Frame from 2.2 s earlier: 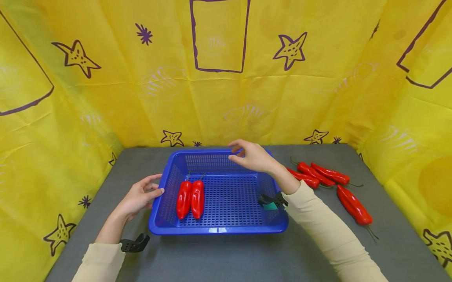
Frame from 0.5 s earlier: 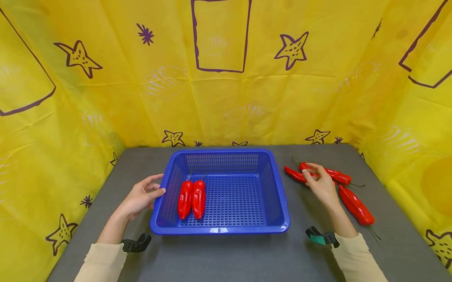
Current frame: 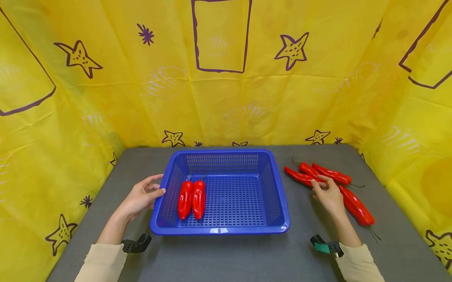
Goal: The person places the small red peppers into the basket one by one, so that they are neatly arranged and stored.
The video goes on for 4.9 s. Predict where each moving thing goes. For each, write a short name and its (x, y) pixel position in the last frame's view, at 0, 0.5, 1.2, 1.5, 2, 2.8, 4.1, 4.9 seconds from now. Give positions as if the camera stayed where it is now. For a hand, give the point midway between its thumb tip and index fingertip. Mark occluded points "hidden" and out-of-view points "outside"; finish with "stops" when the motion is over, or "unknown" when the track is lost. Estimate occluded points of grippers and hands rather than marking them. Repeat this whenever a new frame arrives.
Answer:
small red pepper: (302, 178) (303, 179) (300, 180) (300, 180) (299, 180) (303, 189) (302, 189) (303, 185)
right hand: (315, 178) (318, 182) (317, 177) (314, 176) (313, 176) (309, 176) (306, 179) (304, 172)

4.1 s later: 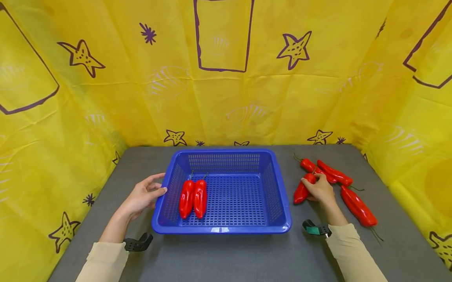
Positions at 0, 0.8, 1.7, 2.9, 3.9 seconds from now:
small red pepper: (304, 189) (305, 185) (299, 164) (262, 160) (232, 175)
right hand: (308, 179) (306, 172) (297, 150) (257, 146) (227, 163)

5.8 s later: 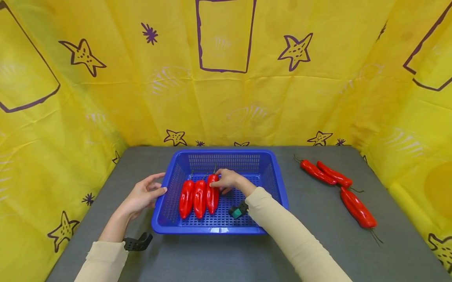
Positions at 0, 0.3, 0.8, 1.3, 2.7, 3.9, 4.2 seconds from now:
right hand: (210, 182) (210, 185) (210, 187) (215, 180) (240, 151) (296, 146) (305, 149)

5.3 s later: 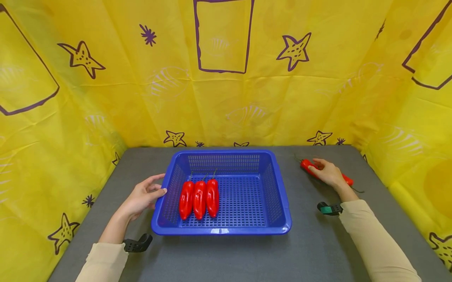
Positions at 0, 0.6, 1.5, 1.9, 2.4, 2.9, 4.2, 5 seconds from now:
small red pepper: (314, 170) (314, 171) (315, 172) (314, 170) (309, 164) (301, 158) (264, 156) (244, 170)
right hand: (311, 164) (310, 167) (309, 167) (309, 163) (305, 156) (295, 151) (256, 147) (236, 160)

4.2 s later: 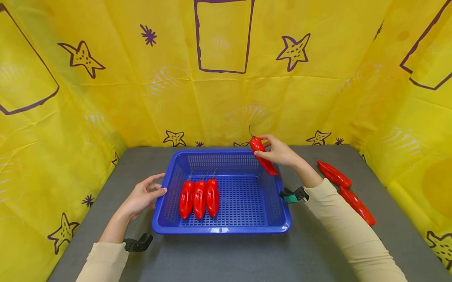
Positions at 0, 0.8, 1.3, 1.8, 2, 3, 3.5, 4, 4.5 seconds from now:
small red pepper: (263, 156) (244, 170) (235, 178) (230, 187) (230, 190) (225, 196) stops
right hand: (256, 146) (235, 159) (229, 168) (223, 176) (222, 180) (220, 187) (221, 188) (221, 186) (226, 179)

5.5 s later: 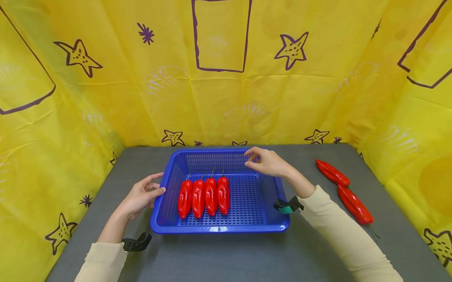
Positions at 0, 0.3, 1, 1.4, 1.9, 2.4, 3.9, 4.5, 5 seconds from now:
right hand: (243, 162) (255, 159) (285, 166) (308, 170) (339, 177) (353, 190) (352, 200) (357, 197) (374, 201)

